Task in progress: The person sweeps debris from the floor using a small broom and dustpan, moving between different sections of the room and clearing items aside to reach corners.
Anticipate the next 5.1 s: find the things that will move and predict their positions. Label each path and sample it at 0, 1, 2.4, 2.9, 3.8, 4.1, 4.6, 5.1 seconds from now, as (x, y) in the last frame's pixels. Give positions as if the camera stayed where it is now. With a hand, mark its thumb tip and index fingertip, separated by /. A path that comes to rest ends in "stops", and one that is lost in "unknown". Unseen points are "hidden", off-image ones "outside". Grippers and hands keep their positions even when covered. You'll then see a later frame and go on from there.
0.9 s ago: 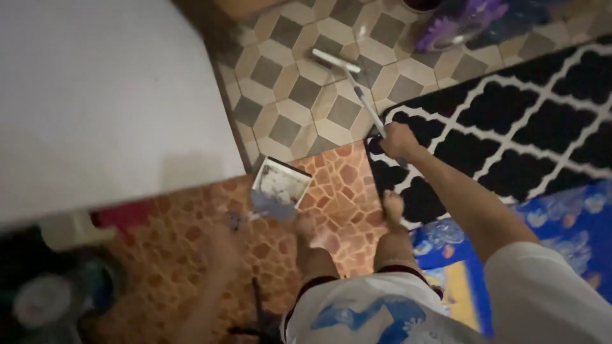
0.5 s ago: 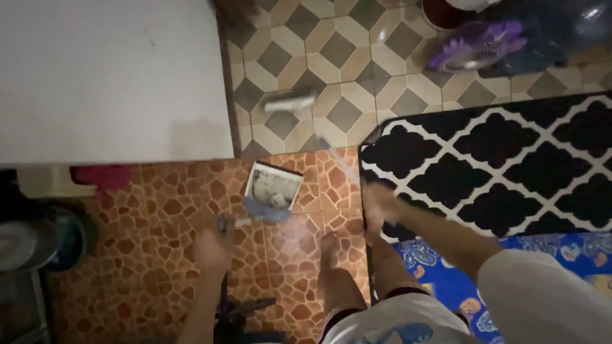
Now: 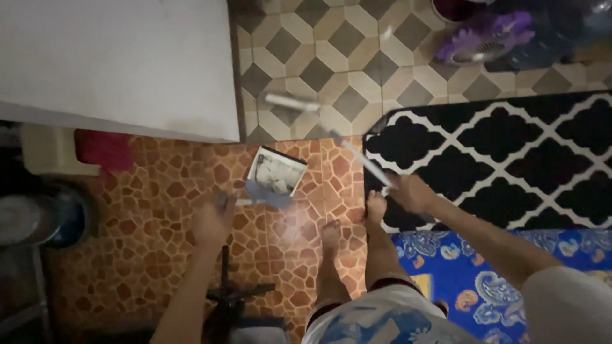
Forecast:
white and gray long-handled broom: (339, 140) (372, 126) (295, 181) (349, 105) (357, 101) (333, 153) (382, 229) (379, 276)
white and blue-gray long-handled dustpan: (274, 179) (269, 193) (263, 189) (304, 150) (376, 243) (383, 272) (393, 322) outside
left hand: (234, 198)/(227, 202) (226, 230)/(216, 229) (222, 219)/(211, 214) (266, 185)/(256, 185) (391, 291)/(384, 298) (392, 311)/(385, 320) outside outside
right hand: (390, 191)/(387, 179) (401, 180)/(406, 177) (370, 206)/(358, 201) (417, 131)/(410, 123) (401, 113)/(403, 113) (383, 147)/(380, 145) (455, 187)/(441, 186) (428, 242)/(427, 234)

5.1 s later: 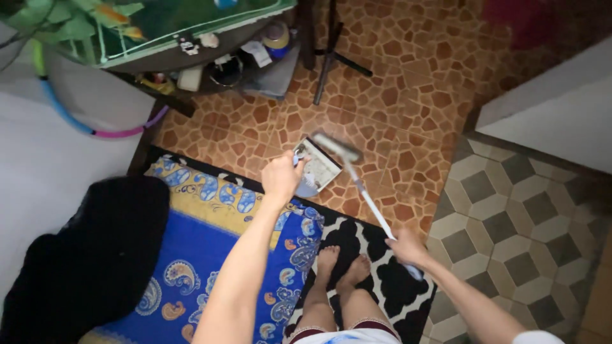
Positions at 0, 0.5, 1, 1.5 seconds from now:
white and gray long-handled broom: (361, 186) (325, 143) (387, 153) (511, 221)
white and blue-gray long-handled dustpan: (315, 169) (286, 163) (303, 162) (424, 173)
left hand: (309, 158)/(292, 162) (278, 140)/(266, 148) (290, 152)/(276, 159) (365, 188)/(342, 197)
right hand: (387, 238)/(390, 239) (352, 182)/(354, 181) (437, 211)/(435, 206) (551, 270)/(545, 271)

